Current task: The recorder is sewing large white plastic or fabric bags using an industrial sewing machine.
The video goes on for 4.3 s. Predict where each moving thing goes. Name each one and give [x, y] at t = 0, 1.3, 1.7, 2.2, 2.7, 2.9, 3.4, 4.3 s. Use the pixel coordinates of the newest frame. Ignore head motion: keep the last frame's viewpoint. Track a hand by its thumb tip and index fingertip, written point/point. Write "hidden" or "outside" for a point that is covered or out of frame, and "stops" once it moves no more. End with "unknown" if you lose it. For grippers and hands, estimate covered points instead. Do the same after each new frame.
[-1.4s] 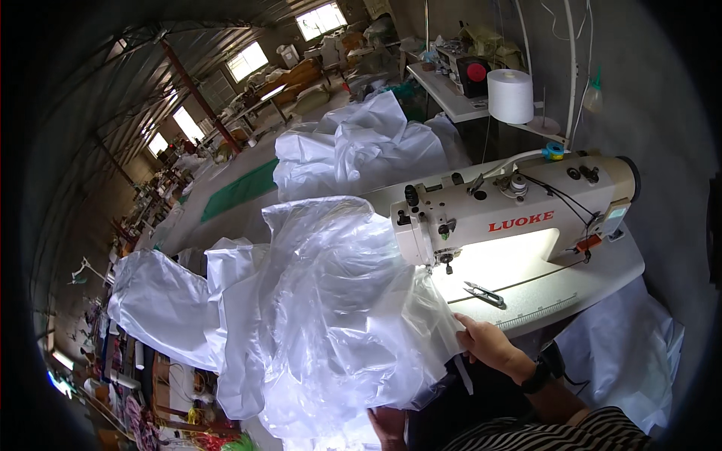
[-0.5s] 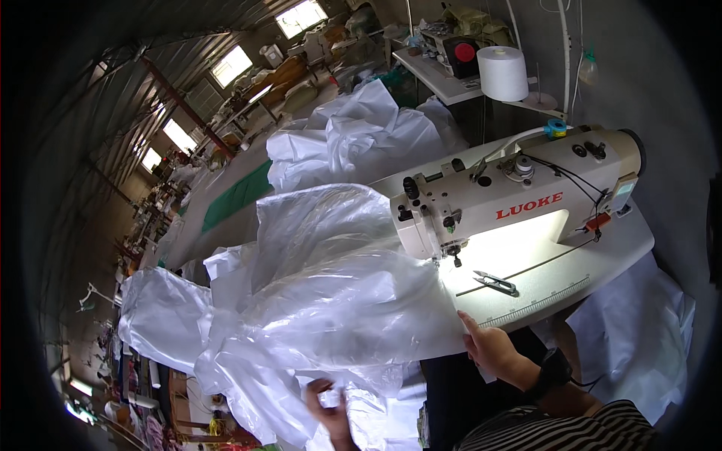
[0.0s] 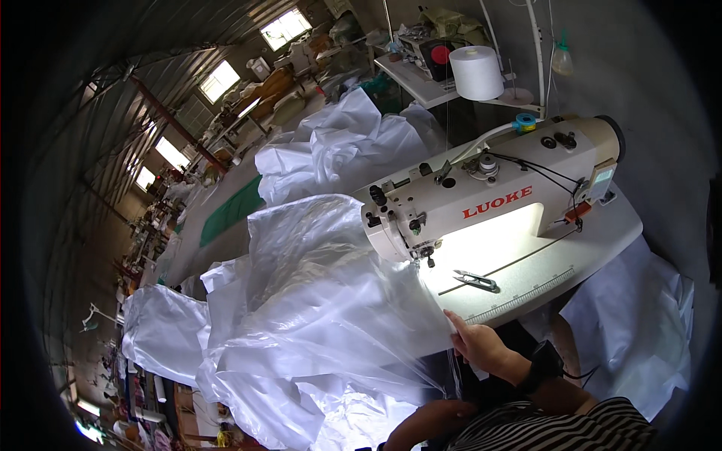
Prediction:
white woven bag with clear plastic liner: [316, 310] [319, 312] [319, 309] [316, 304] [319, 309] [318, 309] [302, 297] [303, 297]
left hand: [465, 412]/[473, 400] [422, 339]/[420, 318] [415, 328]/[411, 311] [429, 316]/[426, 311] [445, 345]/[449, 332] [439, 346]/[444, 331] [411, 306]/[421, 293] [423, 283]/[417, 284]
right hand: [456, 337]/[449, 311] [442, 318]/[444, 311] [437, 314]/[438, 309] [439, 306]/[433, 278] [458, 338]/[459, 333] [459, 343]/[458, 335] [438, 301]/[439, 300] [431, 281]/[438, 278]

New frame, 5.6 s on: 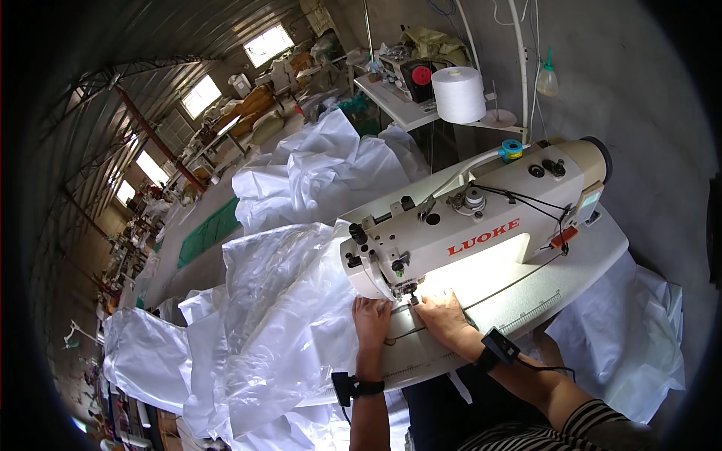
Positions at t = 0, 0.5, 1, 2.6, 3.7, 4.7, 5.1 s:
white woven bag with clear plastic liner: [276, 327] [276, 334] [269, 331] [333, 389] [319, 378] [315, 371] [339, 374]
left hand: [389, 303]/[385, 298] [389, 312]/[384, 300] [287, 398]/[285, 387] [401, 360]/[398, 344] [379, 360]/[367, 335] [322, 354]/[306, 337] [316, 357]/[305, 342]
right hand: [419, 312]/[421, 310] [425, 307]/[426, 304] [382, 405]/[379, 402] [460, 401]/[459, 380] [439, 374]/[427, 354] [431, 446]/[423, 438] [482, 428]/[483, 405]

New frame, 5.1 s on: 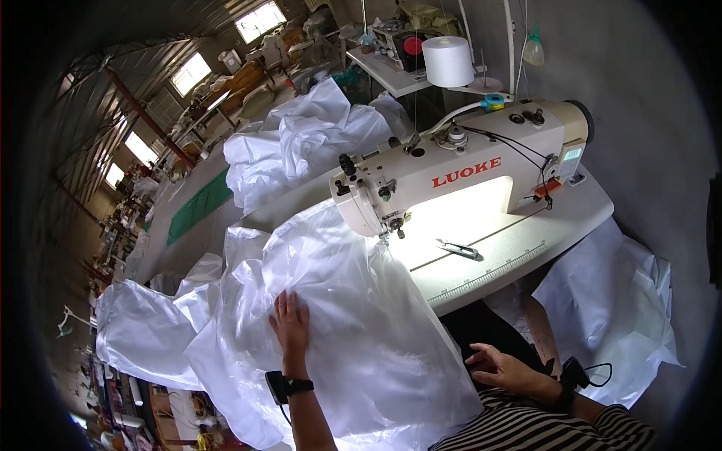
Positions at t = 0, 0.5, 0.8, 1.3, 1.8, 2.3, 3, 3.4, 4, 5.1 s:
white woven bag with clear plastic liner: [327, 327] [321, 327] [318, 321] [307, 309] [292, 276] [292, 290] [314, 305] [310, 311] [311, 306] [281, 292]
left hand: [304, 309]/[293, 294] [464, 394]/[459, 389] [467, 393]/[462, 390] [341, 293]/[327, 275] [321, 248]/[308, 236] [319, 299]/[304, 286] [401, 366]/[391, 359] [436, 378]/[434, 374] [456, 382]/[453, 378] [396, 319]/[396, 315]
right hand: [473, 381]/[473, 359] [468, 383]/[465, 360] [468, 376]/[461, 348] [433, 351]/[421, 329] [410, 286]/[401, 268] [391, 368]/[392, 355] [470, 389]/[464, 399] [460, 397]/[452, 404] [444, 377]/[431, 382] [406, 302]/[395, 295]

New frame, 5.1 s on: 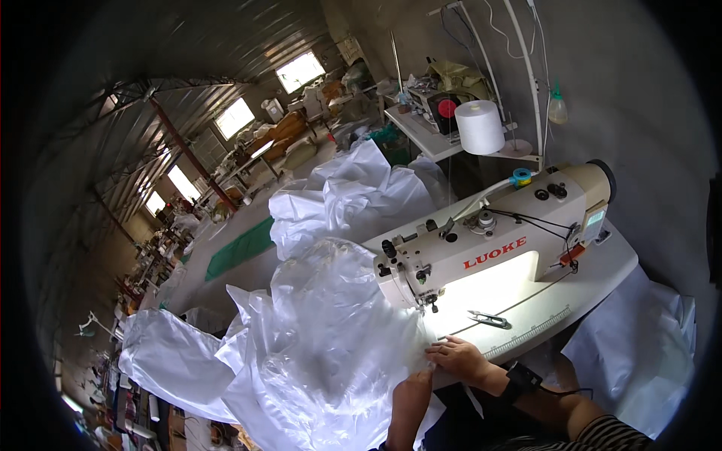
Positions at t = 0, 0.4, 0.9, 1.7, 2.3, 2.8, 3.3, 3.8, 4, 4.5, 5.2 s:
white woven bag with clear plastic liner: [322, 350] [314, 344] [320, 353] [311, 361] [304, 372] [296, 385] [285, 386] [291, 393] [292, 398] [319, 364] [268, 442]
metal thread snips: [490, 320] [490, 320] [478, 317] [426, 330] [453, 324] [477, 317] stops
left hand: [426, 379]/[427, 376] [409, 352]/[412, 343] [394, 332]/[394, 324] [370, 364]/[370, 353] [377, 374]/[375, 363] outside [337, 386]/[329, 383] [392, 416]/[376, 402] [392, 436]/[385, 415] [349, 422]/[364, 405] outside
right hand: [437, 365]/[428, 357] [454, 346]/[446, 333] [482, 325]/[487, 316] [432, 336]/[434, 326] [456, 342]/[446, 321] [387, 346]/[379, 338] [376, 409]/[347, 376] [351, 404]/[339, 391] [334, 385]/[330, 371] [357, 393]/[350, 379] outside

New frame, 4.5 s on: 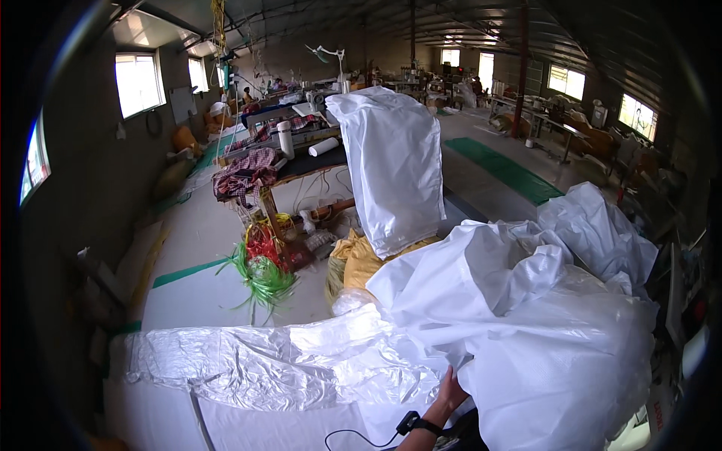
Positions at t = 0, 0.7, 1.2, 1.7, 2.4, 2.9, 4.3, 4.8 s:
white woven bag with clear plastic liner: [525, 321] [439, 313] [566, 217] [531, 351] [552, 361] [560, 358] [529, 308] [532, 309]
left hand: [452, 365]/[469, 369] [244, 245]/[231, 230] [526, 323]/[554, 330] [372, 315]/[376, 306] [546, 337]/[552, 321] [521, 351]/[530, 348] [428, 298]/[422, 271] [410, 318]/[402, 313]
right hand: [535, 378]/[541, 363] [443, 411]/[444, 395] [548, 388]/[562, 368] [501, 415]/[516, 396] [633, 363]/[637, 352] [627, 293]/[626, 251] unknown

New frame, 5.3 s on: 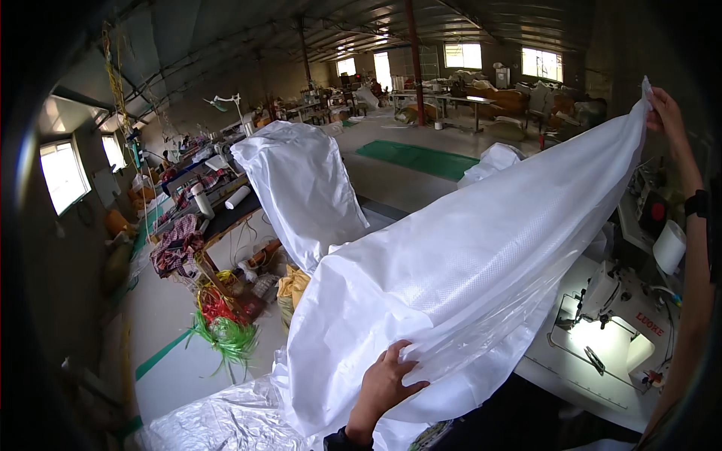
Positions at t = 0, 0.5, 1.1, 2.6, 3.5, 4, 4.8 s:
white woven bag with clear plastic liner: [446, 288] [441, 294] [464, 266] hidden hidden [377, 202] hidden
left hand: [423, 379]/[415, 362] [311, 298]/[312, 283] [406, 427]/[423, 425] [507, 303]/[508, 284] [497, 295]/[497, 286] [456, 241]/[457, 237] [498, 311]/[498, 309]
right hand: [647, 91]/[643, 89] [588, 132]/[586, 131] [585, 152]/[581, 143] unknown

